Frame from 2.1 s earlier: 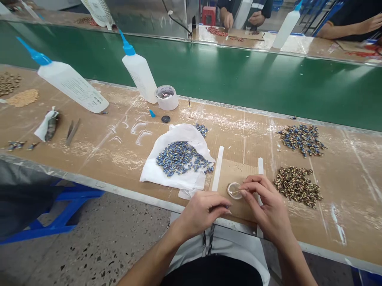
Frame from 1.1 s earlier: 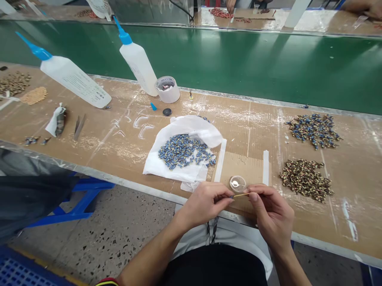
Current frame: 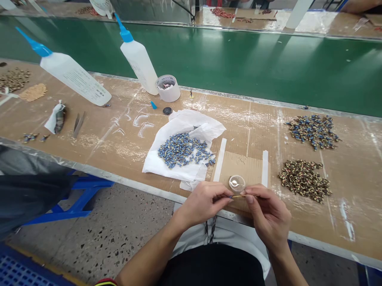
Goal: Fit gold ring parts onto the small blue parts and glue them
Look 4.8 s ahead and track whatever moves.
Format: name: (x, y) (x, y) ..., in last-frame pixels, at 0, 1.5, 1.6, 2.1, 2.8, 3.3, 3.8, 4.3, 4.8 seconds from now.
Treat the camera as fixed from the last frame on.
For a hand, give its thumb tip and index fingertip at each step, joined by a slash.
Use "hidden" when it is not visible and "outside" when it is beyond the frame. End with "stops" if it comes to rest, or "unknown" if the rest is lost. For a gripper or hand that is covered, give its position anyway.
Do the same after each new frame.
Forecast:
small blue part: (230, 197) (228, 197) (228, 196) (227, 197) (228, 197) (228, 199) (232, 201) (231, 202) (228, 206)
small gold ring part: hidden hidden hidden (315, 199) (315, 203) (280, 204) (237, 201) (235, 201) (232, 204)
left hand: (232, 200)/(235, 201) (226, 198)/(233, 199) (225, 198)/(231, 197) (227, 199)/(226, 201) (227, 198)/(227, 202) (226, 200)/(230, 202) (230, 200)/(232, 204) (231, 202)/(230, 206) (226, 201)/(222, 208)
right hand: (248, 199)/(247, 196) (339, 205)/(335, 201) (330, 204)/(326, 202) (322, 202)/(321, 203) (316, 206)/(322, 200) (281, 210)/(282, 207) (239, 206)/(237, 204) (237, 207)/(236, 208) (233, 208)/(235, 215)

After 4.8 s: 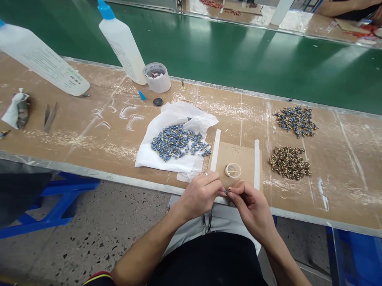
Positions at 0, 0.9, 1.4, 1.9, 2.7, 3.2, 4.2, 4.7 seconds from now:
small blue part: (226, 192) (226, 188) (228, 187) (227, 188) (227, 192) (233, 205) (231, 197) (230, 193)
small gold ring part: (229, 191) (228, 186) (231, 186) (229, 187) (231, 192) (238, 203) (235, 197) (232, 193)
left hand: (224, 188)/(220, 196) (225, 188)/(224, 191) (223, 186)/(224, 193) (221, 187)/(223, 195) (224, 193)/(222, 204) (234, 196)/(226, 223) (229, 196)/(229, 201) (225, 189)/(226, 198)
right hand: (231, 193)/(232, 200) (231, 190)/(232, 193) (233, 190)/(231, 188) (231, 191)/(230, 196) (233, 197)/(231, 191) (236, 208)/(232, 208) (239, 200)/(234, 198) (234, 195)/(232, 200)

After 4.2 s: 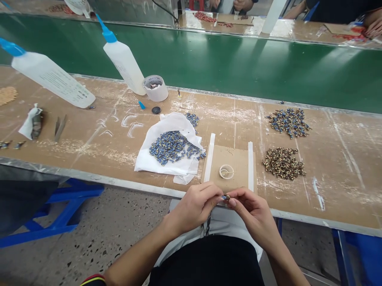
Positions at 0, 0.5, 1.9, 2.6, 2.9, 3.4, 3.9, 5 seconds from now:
small blue part: (224, 198) (223, 195) (222, 192) (220, 194) (221, 195) (222, 194) (224, 190) (220, 194)
small gold ring part: (227, 198) (226, 194) (225, 192) (223, 193) (222, 194) (225, 198) (225, 188) (222, 193)
left hand: (221, 196)/(222, 202) (218, 190)/(220, 199) (221, 194)/(219, 198) (216, 192)/(216, 200) (214, 193)/(216, 200) (221, 194)/(218, 201) (221, 191)/(216, 201) (214, 192)/(217, 200)
right hand: (231, 201)/(227, 199) (227, 196)/(226, 201) (227, 195)/(224, 198) (225, 194)/(227, 202) (225, 194)/(227, 202) (228, 198)/(223, 196) (228, 193)/(226, 194) (226, 192)/(228, 201)

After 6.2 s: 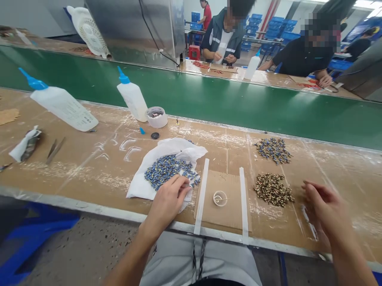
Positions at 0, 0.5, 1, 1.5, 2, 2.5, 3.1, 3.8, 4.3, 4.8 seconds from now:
thin wooden toothpick: hidden hidden hidden hidden hidden hidden (219, 202) (223, 199) (225, 211) (224, 211)
small blue part: hidden hidden hidden (192, 183) (196, 210) (211, 215) (214, 215) stops
left hand: (187, 187)/(189, 188) (195, 186)/(196, 185) (197, 184)/(199, 187) (185, 191)/(192, 189) (194, 209)/(199, 211) (209, 215)/(213, 218) (213, 215)/(217, 217) (216, 220)/(217, 218) (217, 217)/(219, 217) (218, 217)/(219, 218)
right hand: (305, 185)/(303, 182) (307, 196)/(306, 193) stops

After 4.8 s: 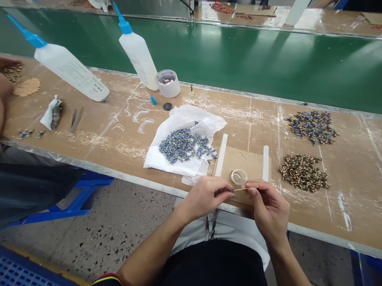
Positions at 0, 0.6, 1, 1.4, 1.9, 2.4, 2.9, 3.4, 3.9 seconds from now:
thin wooden toothpick: (241, 189) (238, 190) (244, 189) (243, 178) hidden hidden hidden hidden hidden
small blue part: (232, 191) (231, 191) (231, 192) (229, 192) (229, 188) (230, 194) (233, 195) (234, 197) (231, 199)
small gold ring part: hidden hidden hidden hidden (320, 188) (319, 192) (241, 195) (237, 196) (234, 199)
left hand: (233, 194)/(234, 195) (232, 194)/(234, 195) (232, 195)/(233, 195) (230, 195)/(231, 194) (228, 190)/(229, 190) (229, 196)/(231, 196) (232, 198)/(235, 198) (234, 199)/(232, 202) (230, 199)/(227, 204)
right hand: (250, 190)/(247, 188) (247, 193)/(242, 192) (254, 191)/(251, 190) (252, 181)/(249, 172) (324, 192)/(318, 190) (319, 198)/(321, 195) (244, 202)/(243, 200) (240, 203)/(240, 205) (236, 205)/(237, 209)

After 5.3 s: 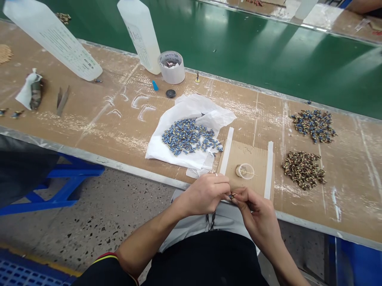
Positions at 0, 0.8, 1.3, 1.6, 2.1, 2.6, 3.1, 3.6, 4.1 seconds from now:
small blue part: (230, 195) (237, 191) (237, 191) (236, 192) (234, 194) (248, 214) (254, 208) (249, 206) (251, 210)
small gold ring part: (232, 195) (240, 190) (240, 189) (239, 189) (237, 192) (252, 212) (259, 206) (253, 204) (255, 210)
left hand: (228, 193)/(223, 200) (236, 192)/(235, 195) (235, 191)/(231, 196) (235, 189)/(229, 195) (229, 190)/(228, 197) (252, 213)/(239, 226) (258, 205)/(244, 224) (248, 210)/(242, 219) (246, 209)/(243, 222)
right hand: (236, 198)/(237, 208) (243, 197)/(243, 199) (243, 194)/(239, 196) (242, 194)/(240, 199) (240, 195)/(240, 203) (254, 216)/(245, 200) (257, 211)/(251, 210) (256, 208)/(250, 206) (258, 215)/(255, 219)

